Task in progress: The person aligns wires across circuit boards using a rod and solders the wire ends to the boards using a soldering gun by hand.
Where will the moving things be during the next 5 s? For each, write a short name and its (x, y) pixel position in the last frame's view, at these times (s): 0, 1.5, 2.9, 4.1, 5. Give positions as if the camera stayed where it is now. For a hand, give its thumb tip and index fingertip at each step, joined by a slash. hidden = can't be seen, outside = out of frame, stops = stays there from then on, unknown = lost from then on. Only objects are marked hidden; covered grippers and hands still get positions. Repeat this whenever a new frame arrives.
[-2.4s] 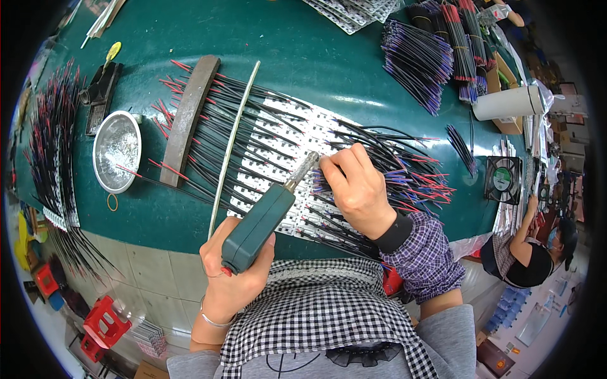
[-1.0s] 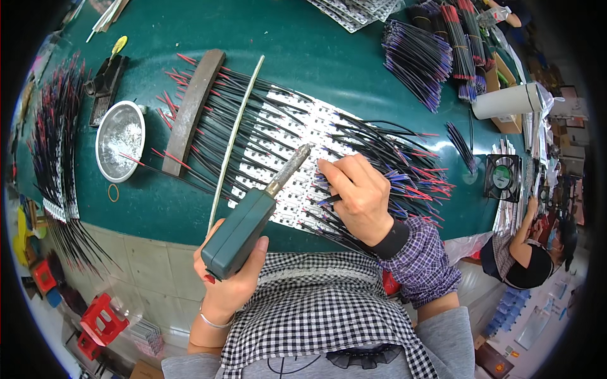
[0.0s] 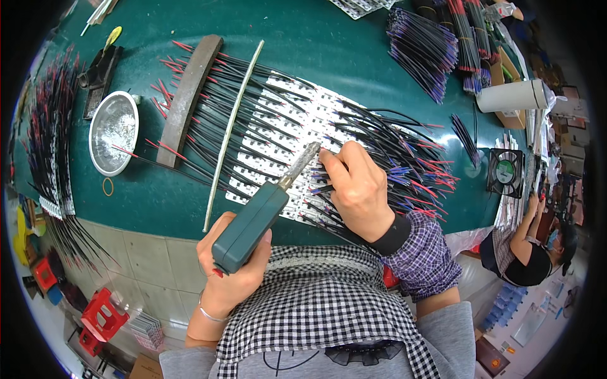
green soldering gun: (257, 218) (240, 228) (259, 210) (228, 225) (254, 228)
left hand: (264, 234)/(260, 228) (256, 244)/(246, 228) (263, 228)/(260, 226) (246, 241)/(234, 221) (262, 244)/(258, 236)
right hand: (332, 170)/(328, 153) (335, 174)/(329, 156) (333, 176)/(327, 151) (332, 185)/(324, 162) (330, 180)/(324, 164)

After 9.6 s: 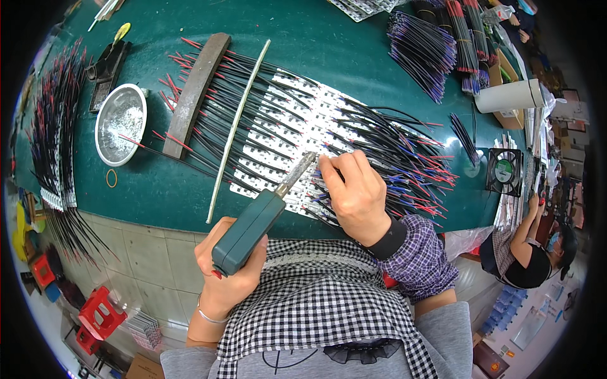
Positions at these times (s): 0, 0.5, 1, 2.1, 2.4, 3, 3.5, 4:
green soldering gun: (255, 223) (254, 223) (258, 218) (251, 223) (239, 221) (251, 221) (259, 218) (251, 222)
handful of black wires with blue and red tips: (368, 186) (368, 186) (367, 186) (353, 179) (361, 169) (347, 165) stops
left hand: (260, 238)/(257, 233) (260, 238)/(257, 235) (260, 234)/(257, 233) (259, 239)/(255, 231) (254, 237)/(247, 226) (259, 237)/(254, 229) stops
right hand: (330, 179)/(326, 159) (330, 179)/(325, 159) (331, 178)/(324, 158) (340, 174)/(337, 158) (344, 165)/(347, 152) (326, 163)/(333, 154) stops

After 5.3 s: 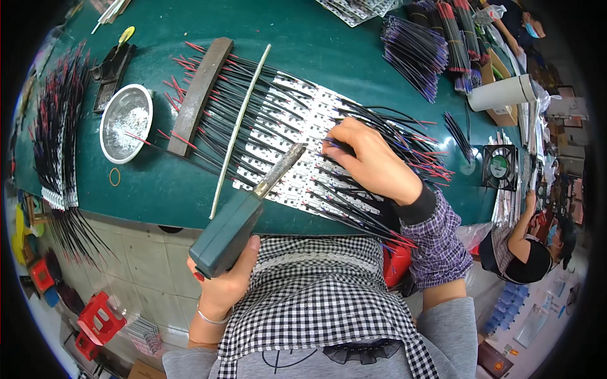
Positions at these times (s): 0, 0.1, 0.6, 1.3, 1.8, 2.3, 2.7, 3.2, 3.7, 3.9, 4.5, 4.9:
green soldering gun: (235, 223) (232, 224) (229, 224) (251, 227) (255, 228) (246, 233) (254, 232) (236, 240) (224, 231) (220, 233) (213, 236) (238, 241)
handful of black wires with blue and red tips: (349, 151) (353, 149) (351, 170) (339, 166) (339, 165) (338, 163) (337, 161) (336, 163) (453, 177) (340, 190) (342, 179) (335, 176)
left hand: (252, 241)/(242, 223) (249, 241)/(238, 222) (246, 243)/(235, 223) (259, 242)/(255, 233) (260, 242)/(257, 238) (256, 247)/(252, 241) (258, 245)/(255, 242) (252, 254)/(244, 242) (246, 245)/(233, 232) (244, 246)/(230, 234) (234, 250)/(220, 232) (252, 254)/(245, 243)
right hand: (331, 153)/(330, 143) (341, 147)/(334, 137) (330, 166)/(335, 159) (323, 167)/(327, 161) (323, 166)/(328, 162) (324, 164)/(328, 158) (322, 164)/(327, 162) (321, 164)/(327, 161) (425, 168)/(414, 160) (336, 189)/(323, 181) (328, 178)/(328, 168) (320, 179)/(326, 171)

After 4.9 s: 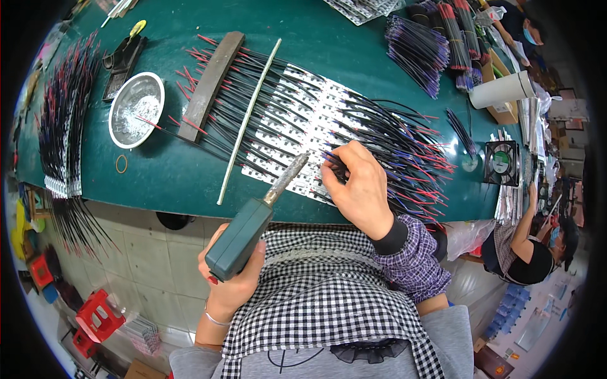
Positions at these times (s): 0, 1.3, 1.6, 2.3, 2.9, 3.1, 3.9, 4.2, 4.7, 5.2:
green soldering gun: (245, 229) (251, 235) (257, 235) (224, 246) (231, 246) (238, 247) (254, 243) (255, 244) (243, 250) (256, 244)
handful of black wires with blue and red tips: (342, 167) (337, 165) (337, 162) (336, 165) (341, 188) (339, 186) (334, 177) stops
left hand: (259, 243)/(252, 232) (259, 248)/(257, 241) (262, 248)/(259, 244) (244, 256)/(232, 238) (249, 257)/(238, 236) (255, 257)/(247, 248) (263, 257)/(259, 251) (264, 256)/(260, 251) (257, 261)/(250, 253) (264, 257)/(260, 252)
right hand: (327, 169)/(334, 162) (326, 167)/(334, 164) (325, 165)/(334, 164) (328, 166)/(335, 164) (324, 184)/(322, 179) (322, 181)/(325, 179) stops

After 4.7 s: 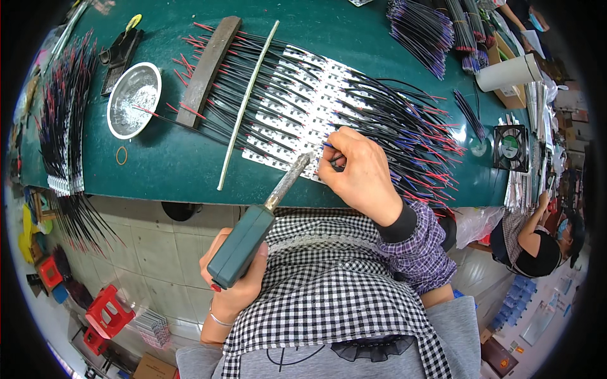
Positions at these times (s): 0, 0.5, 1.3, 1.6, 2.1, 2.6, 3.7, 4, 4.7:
green soldering gun: (247, 237) (259, 230) (257, 232) (261, 233) (211, 254) hidden (249, 240) (252, 238) (244, 244)
handful of black wires with blue and red tips: (340, 157) (339, 156) (341, 154) (341, 154) (338, 158) (349, 171) (335, 172) stops
left hand: (260, 248)/(253, 240) (267, 244)/(263, 238) (266, 246)/(262, 241) (267, 248)/(264, 245) (228, 258)/(212, 245) (81, 316)/(55, 304) (261, 254)/(256, 246) (263, 253)/(257, 248) (256, 256)/(250, 250)
right hand: (327, 160)/(334, 158) (327, 160)/(333, 158) (328, 160)/(334, 155) (327, 161)/(335, 156) (327, 162)/(334, 159) (337, 177)/(325, 153) (324, 173)/(327, 169) stops

